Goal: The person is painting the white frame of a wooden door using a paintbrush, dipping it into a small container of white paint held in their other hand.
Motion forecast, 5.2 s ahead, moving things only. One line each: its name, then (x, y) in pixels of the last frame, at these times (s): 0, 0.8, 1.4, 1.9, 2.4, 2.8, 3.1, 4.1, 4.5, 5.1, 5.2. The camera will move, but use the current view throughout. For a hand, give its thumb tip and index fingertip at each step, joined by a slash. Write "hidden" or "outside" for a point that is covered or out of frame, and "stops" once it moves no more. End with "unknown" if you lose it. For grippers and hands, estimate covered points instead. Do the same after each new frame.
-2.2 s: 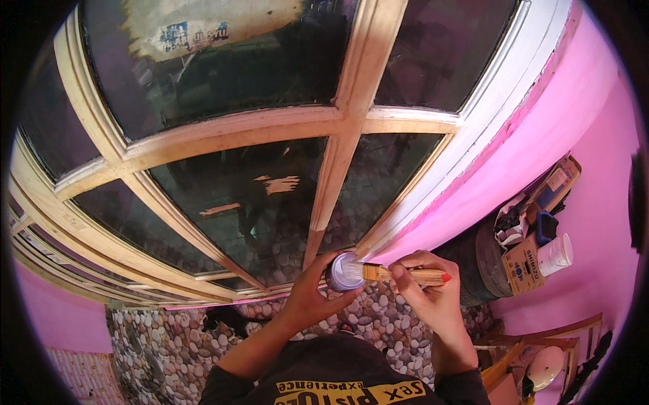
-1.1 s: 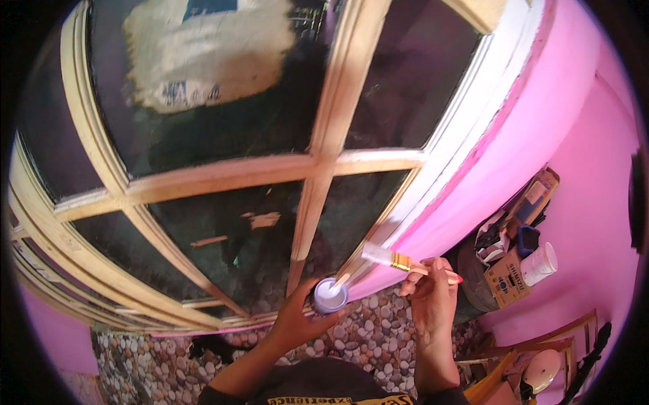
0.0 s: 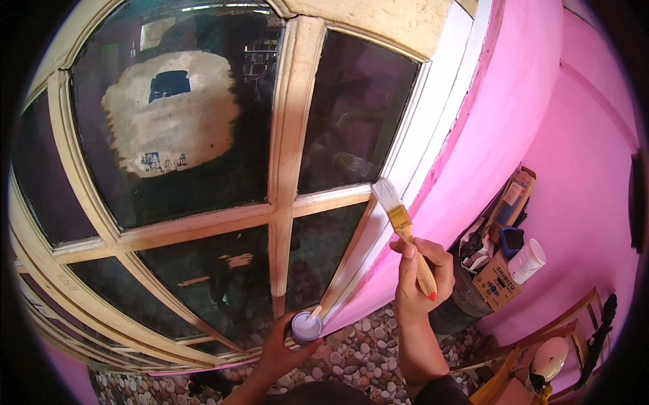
wooden-handled paintbrush: (406, 236) (399, 240) (408, 235) (388, 242) (399, 239) (400, 237) (403, 236) (369, 251) (352, 259) (360, 256) (345, 261)
small paint container with stir stick: (306, 328) (304, 327) (304, 329) (302, 329) (301, 329) (300, 330) (302, 330) (297, 331) (293, 331) (284, 335) (283, 335)
left hand: (323, 344)/(300, 312) (321, 344)/(298, 313) (322, 347)/(298, 313) (319, 347)/(295, 314) (318, 348)/(294, 315) (318, 348)/(295, 316) (319, 348)/(297, 317) (313, 348)/(290, 316) (308, 348)/(290, 316) (297, 353)/(284, 321) (296, 353)/(283, 320)
right hand: (403, 246)/(414, 241) (393, 248)/(407, 246) (405, 243)/(417, 242) (382, 251)/(397, 250) (393, 248)/(404, 246) (394, 245)/(408, 244) (399, 242)/(411, 243) (364, 260)/(381, 256) (344, 272)/(365, 267) (353, 265)/(369, 265) (343, 269)/(359, 269)

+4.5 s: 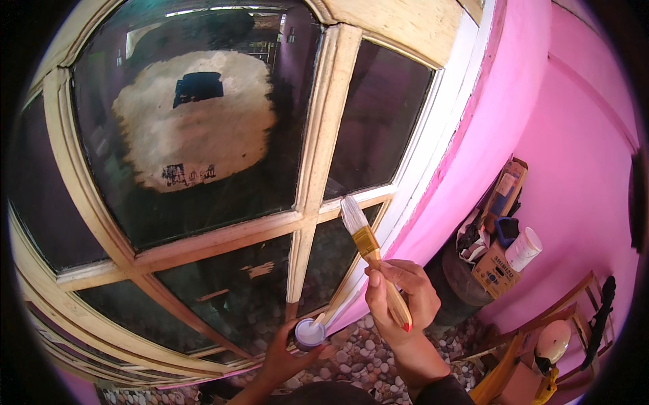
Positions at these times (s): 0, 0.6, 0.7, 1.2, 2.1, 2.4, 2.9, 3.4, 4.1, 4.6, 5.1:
wooden-handled paintbrush: (375, 259) (383, 256) (370, 262) (369, 262) (399, 250) (393, 254) (389, 251) (399, 243) (381, 252) (371, 257) (383, 254)
right hand: (368, 272)/(388, 266) (376, 265)/(392, 264) (368, 270)/(385, 269) (364, 272)/(382, 271) (395, 261)/(408, 257) (397, 268)/(410, 260) (388, 266)/(401, 251) (397, 262)/(408, 244) (384, 271)/(394, 250) (376, 276)/(385, 256) (382, 275)/(391, 253)

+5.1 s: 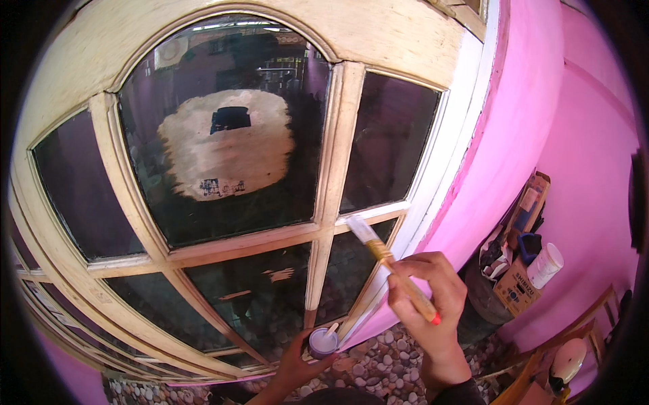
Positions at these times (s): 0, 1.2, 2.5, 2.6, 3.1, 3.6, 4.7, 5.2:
wooden-handled paintbrush: (390, 264) (399, 259) (390, 263) (373, 266) (387, 261) (375, 266) (382, 265) (439, 245)
right hand: (390, 284)/(398, 263) (401, 268)/(410, 261) (386, 273)/(399, 263) (378, 275)/(390, 264) (382, 274)/(397, 263) (374, 276)/(391, 266) (382, 275)/(396, 266) (437, 253)/(446, 248)

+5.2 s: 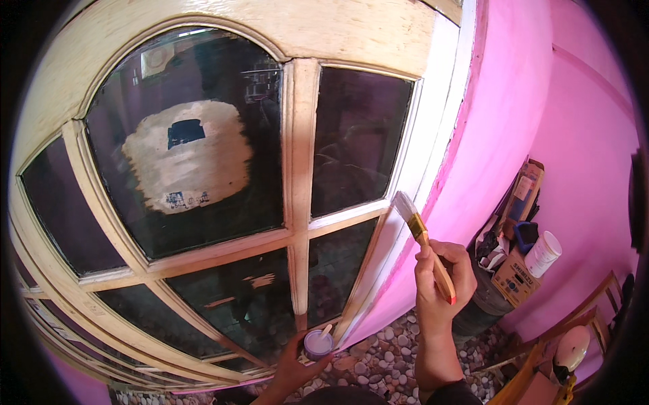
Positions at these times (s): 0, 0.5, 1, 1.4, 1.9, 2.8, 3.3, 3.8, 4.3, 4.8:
wooden-handled paintbrush: (425, 244) (402, 252) (394, 256) (380, 263) (349, 274) (350, 277) (355, 272) (364, 269) (426, 252) (401, 297)
small paint container with stir stick: (317, 345) (317, 345) (315, 346) (317, 346) (313, 348) (313, 351) (314, 349) (316, 350) (314, 354) (320, 362)
left hand: (337, 360)/(312, 331) (334, 359)/(310, 331) (334, 360)/(309, 332) (335, 361)/(309, 333) (330, 362)/(304, 335) (330, 365)/(305, 337) (333, 365)/(307, 336) (335, 364)/(308, 336) (331, 367)/(303, 342) (337, 368)/(306, 352)
right hand: (423, 252)/(432, 247) (403, 261)/(414, 256) (399, 264)/(411, 257) (378, 272)/(392, 265) (350, 284)/(365, 276) (352, 286)/(368, 278) (356, 284)/(371, 276) (366, 280)/(381, 272) (424, 261)/(434, 256) (411, 300)/(407, 294)

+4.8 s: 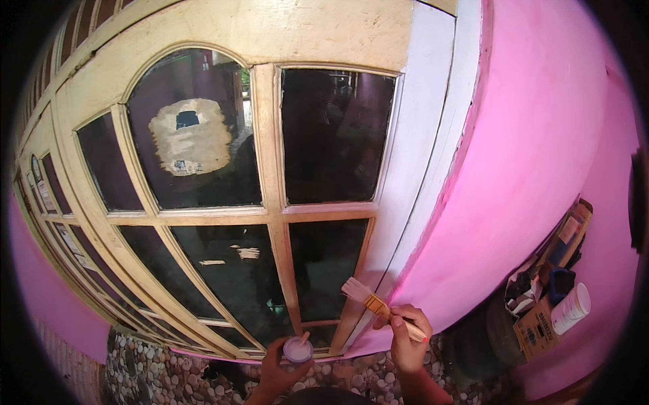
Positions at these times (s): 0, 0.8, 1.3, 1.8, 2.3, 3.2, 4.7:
wooden-handled paintbrush: (385, 312) (388, 324) (339, 339) (311, 335) (324, 330) (346, 329) (348, 267)
small paint container with stir stick: (297, 352) (310, 340) (302, 337) (292, 339) (290, 338) (298, 329) (281, 337)
left hand: (312, 365)/(288, 339) (325, 354)/(305, 324) (313, 354)/(299, 319) (304, 357)/(292, 322) (300, 356)/(289, 321) (311, 350)/(296, 313) (295, 356)/(278, 322)
right hand: (394, 318)/(393, 311) (397, 327)/(397, 321) (340, 340)/(342, 334) (308, 333)/(313, 331) (329, 325)/(331, 325) (369, 319)/(358, 327) (348, 280)/(360, 270)

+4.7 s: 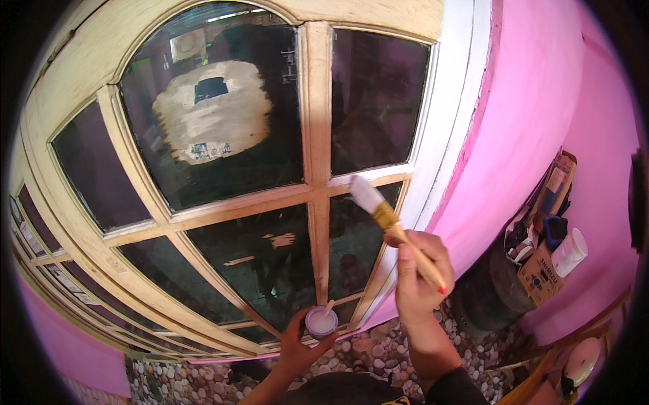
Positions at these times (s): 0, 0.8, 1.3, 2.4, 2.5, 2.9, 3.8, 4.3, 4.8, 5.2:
wooden-handled paintbrush: (398, 232) (380, 235) (391, 238) (371, 292) (370, 292) (379, 287) (424, 223) (415, 225) (435, 219) (428, 222)
small paint container with stir stick: (320, 323) (318, 325) (317, 321) (333, 315) (334, 315) (335, 314) (332, 320) (330, 322) stops
left hand: (339, 339)/(313, 308) (335, 341)/(311, 311) (333, 337)/(309, 308) (346, 332)/(324, 299) (345, 332)/(325, 299) (349, 332)/(329, 297) (348, 337)/(324, 304) (345, 340)/(322, 308) stops
right hand: (401, 245)/(410, 233) (378, 248)/(390, 234) (391, 252)/(403, 240) (368, 286)/(371, 286) (371, 282)/(373, 285) (388, 267)/(386, 280) (436, 233)/(436, 223) (420, 236)/(426, 228) (433, 229)/(441, 225) (419, 235)/(432, 228)

